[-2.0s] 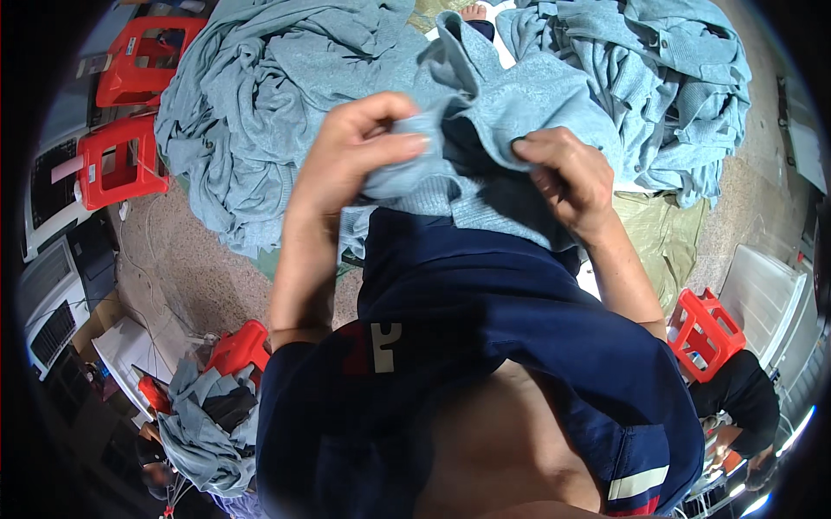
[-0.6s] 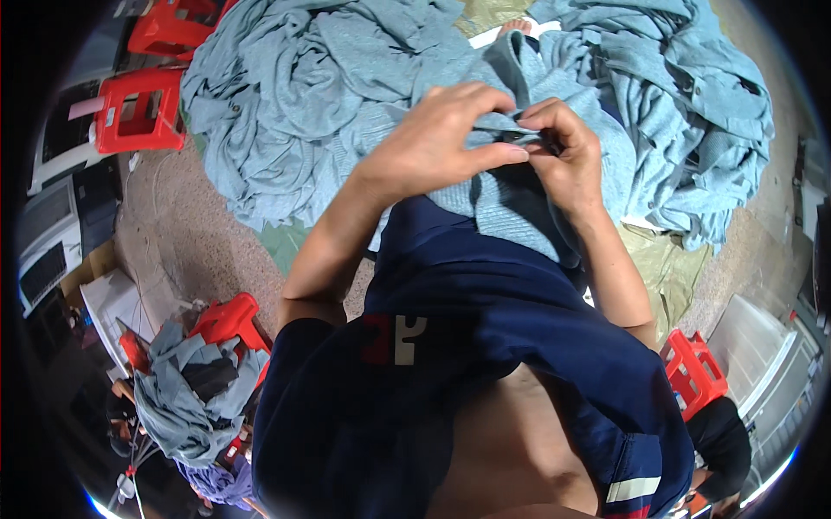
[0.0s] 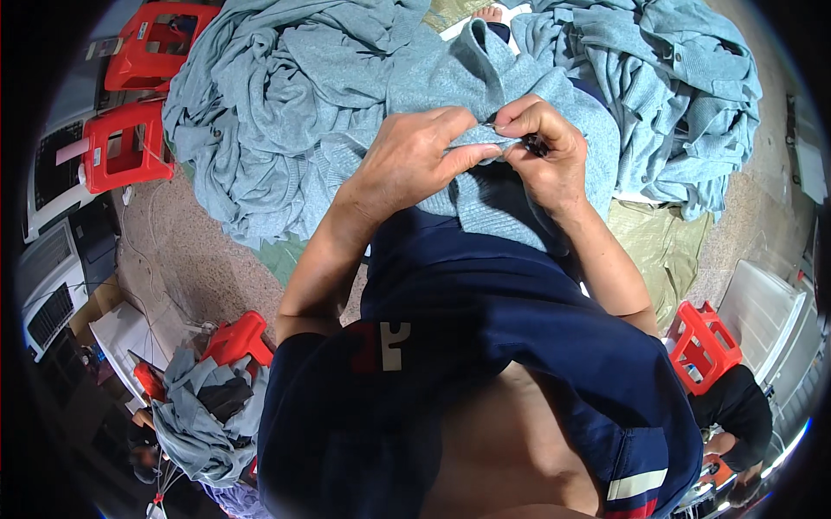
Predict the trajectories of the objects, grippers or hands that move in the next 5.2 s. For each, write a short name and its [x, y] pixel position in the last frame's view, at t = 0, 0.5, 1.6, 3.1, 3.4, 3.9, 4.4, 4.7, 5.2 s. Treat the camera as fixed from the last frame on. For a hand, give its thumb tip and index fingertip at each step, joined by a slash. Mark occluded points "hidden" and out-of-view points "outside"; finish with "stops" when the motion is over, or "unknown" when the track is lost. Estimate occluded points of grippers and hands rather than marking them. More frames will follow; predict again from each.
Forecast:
light blue knit cardigan: [504, 130] [507, 132] [515, 140] [488, 139] [496, 138] [504, 133] [516, 131] [517, 126] [510, 123]
small black thread snips: [535, 144] [523, 145] [558, 157] [532, 128] [518, 132] [494, 141] [520, 228] [521, 208] [514, 176]
left hand: [490, 155]/[462, 140] [476, 134]/[462, 128] [496, 138]/[495, 126] [342, 86]/[356, 74] [389, 75]/[397, 64] [401, 60]/[410, 51] [446, 111]/[448, 98] [482, 143]/[485, 135] [488, 167]/[483, 130]
right hand: [503, 146]/[507, 135] [511, 142]/[508, 118] [517, 172]/[523, 128] [527, 130]/[535, 112] [546, 154]/[547, 134] [486, 162]/[504, 132] [516, 178]/[512, 161] [506, 169]/[509, 157] [496, 157]/[499, 127]

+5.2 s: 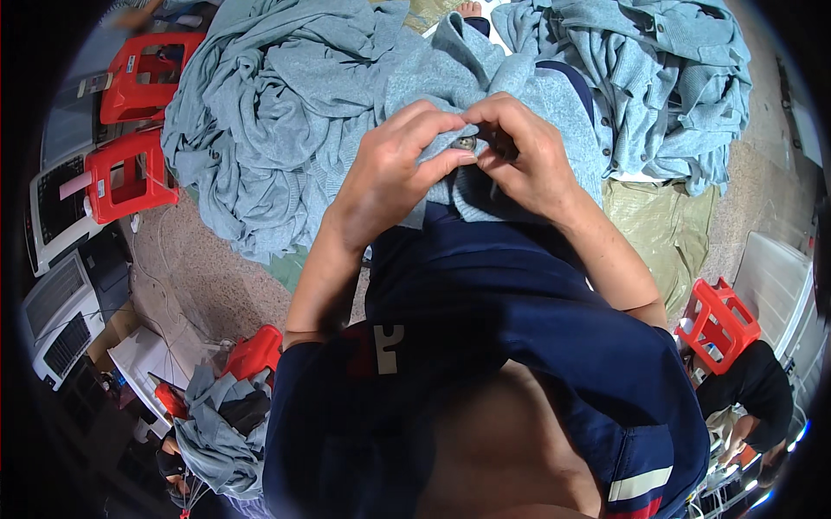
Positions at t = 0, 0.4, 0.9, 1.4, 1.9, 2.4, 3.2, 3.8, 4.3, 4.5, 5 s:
light blue knit cardigan: [487, 114] [487, 114] [493, 114] [484, 128] [479, 128] [459, 130] [487, 125] [487, 119] [468, 104] [455, 111] [507, 87]
small black thread snips: [499, 166] [513, 150] [515, 130] [505, 152] [494, 179] [482, 207] [505, 217] [503, 172] [528, 154] [520, 161] hidden
left hand: [470, 161]/[461, 125] [472, 162]/[456, 139] [464, 139]/[445, 134] [362, 127]/[360, 120] [341, 148]/[335, 141] [366, 129]/[371, 114] [461, 141]/[465, 137] [466, 184]/[455, 162] [469, 167]/[460, 171] [463, 157]/[459, 161] [364, 186]/[338, 175]
right hand: [479, 150]/[476, 120] [485, 148]/[489, 132] [480, 139]/[488, 130] [492, 171]/[510, 161] [437, 193]/[439, 163] [478, 178]/[469, 162] [487, 179]/[485, 162] [478, 171]/[467, 148] [493, 156]/[496, 149] [492, 159]/[490, 147] outside

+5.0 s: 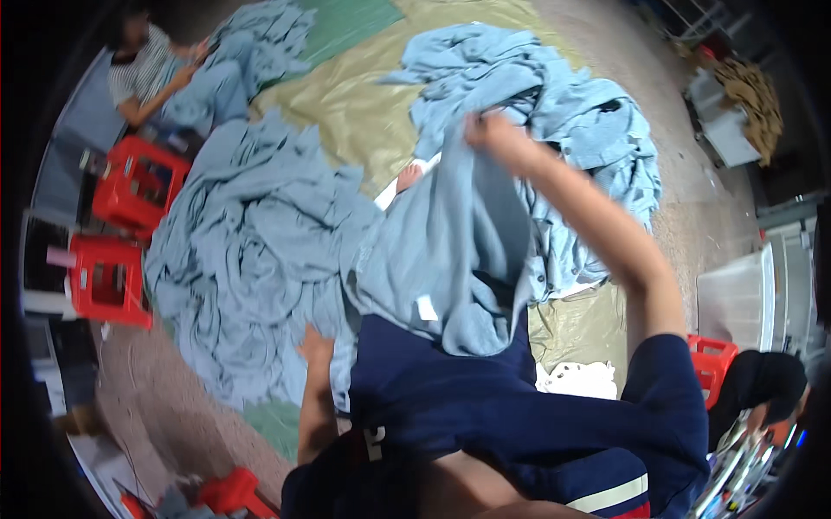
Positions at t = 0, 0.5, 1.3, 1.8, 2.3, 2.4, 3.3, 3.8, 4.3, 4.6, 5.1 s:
light blue knit cardigan: [448, 247] [568, 23] hidden hidden hidden hidden hidden hidden hidden hidden hidden
light blue knit cardigan: hidden hidden [442, 269] [507, 275] [442, 294] [442, 290] [422, 285] [412, 333] [459, 311] [481, 309] [422, 301]
left hand: [332, 340]/[307, 329] [314, 339]/[299, 334] [397, 289]/[395, 278] [348, 290]/[356, 270] [351, 380]/[350, 370] [353, 379]/[353, 370] [317, 227]/[310, 215] [227, 382]/[219, 354] [389, 329]/[390, 287] [414, 291]/[415, 279] [306, 257]/[305, 248]
right hand: [461, 141]/[467, 138] outside [566, 311]/[564, 301] [715, 325]/[709, 308] [556, 310]/[552, 302] [542, 265]/[542, 256] [503, 233]/[507, 226] [645, 262]/[651, 248] [598, 279]/[599, 258] [610, 269]/[613, 252] [522, 300]/[523, 282]

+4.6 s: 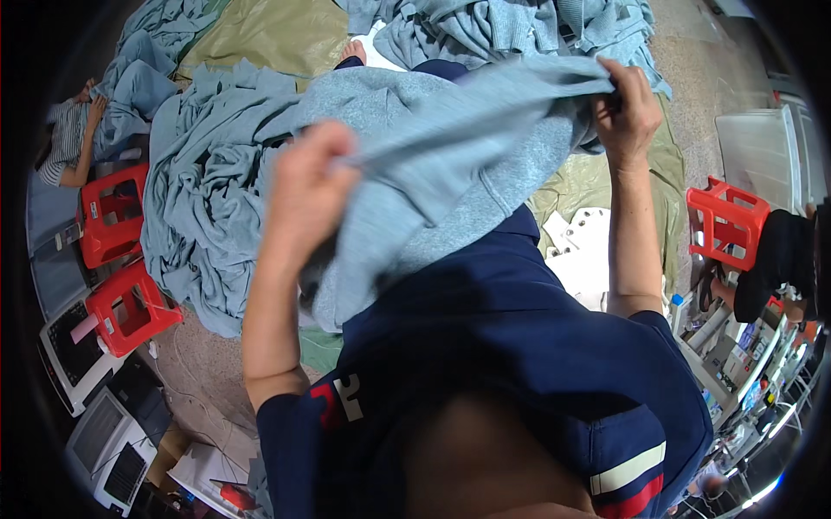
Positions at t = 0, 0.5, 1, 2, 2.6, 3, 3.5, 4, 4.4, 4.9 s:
light blue knit cardigan: [435, 162] [380, 175] [397, 164] [408, 171] [409, 171] [410, 171] [378, 163] [359, 181] [358, 183] [370, 170]
left hand: [348, 168]/[344, 154] [257, 179]/[251, 173] [357, 114]/[356, 109] [311, 175]/[314, 166] [291, 193]/[293, 188] [279, 209]/[279, 204] [241, 184]/[250, 185] [307, 185]/[316, 183] [297, 204]/[301, 193] [265, 209]/[273, 204]
right hand: [602, 89]/[598, 65] [500, 142]/[491, 120] [529, 96]/[507, 77] [526, 70]/[517, 66] [538, 63]/[528, 58] [544, 64]/[535, 59] [549, 16]/[538, 3] [369, 186]/[354, 189] [390, 140]/[387, 138] [453, 67]/[441, 70]

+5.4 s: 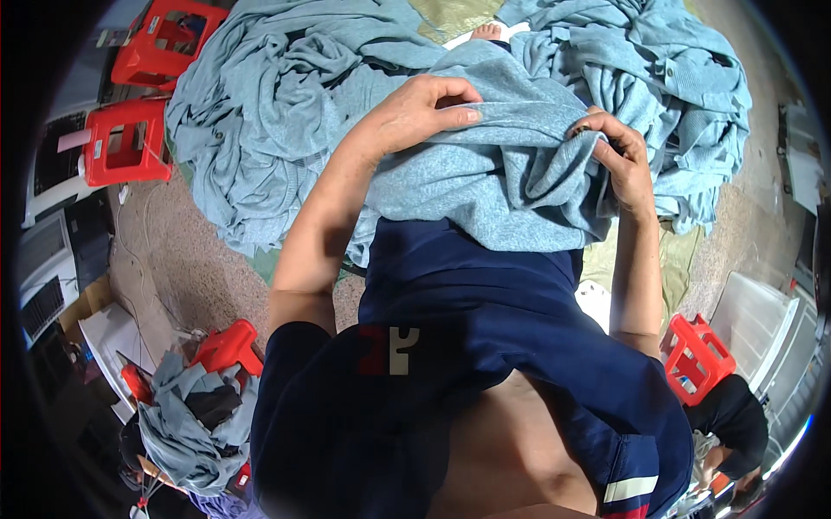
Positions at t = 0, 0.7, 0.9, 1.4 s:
light blue knit cardigan: [493, 153] [513, 150] [509, 147] [501, 151]
small black thread snips: hidden [533, 197] [515, 198] [515, 186]
left hand: [478, 122]/[476, 111] [496, 132]/[498, 124] [497, 160]/[492, 135] [483, 176]/[482, 148]
right hand: [585, 144]/[576, 139] [515, 156]/[525, 156] [502, 160]/[511, 160] [498, 168]/[498, 151]

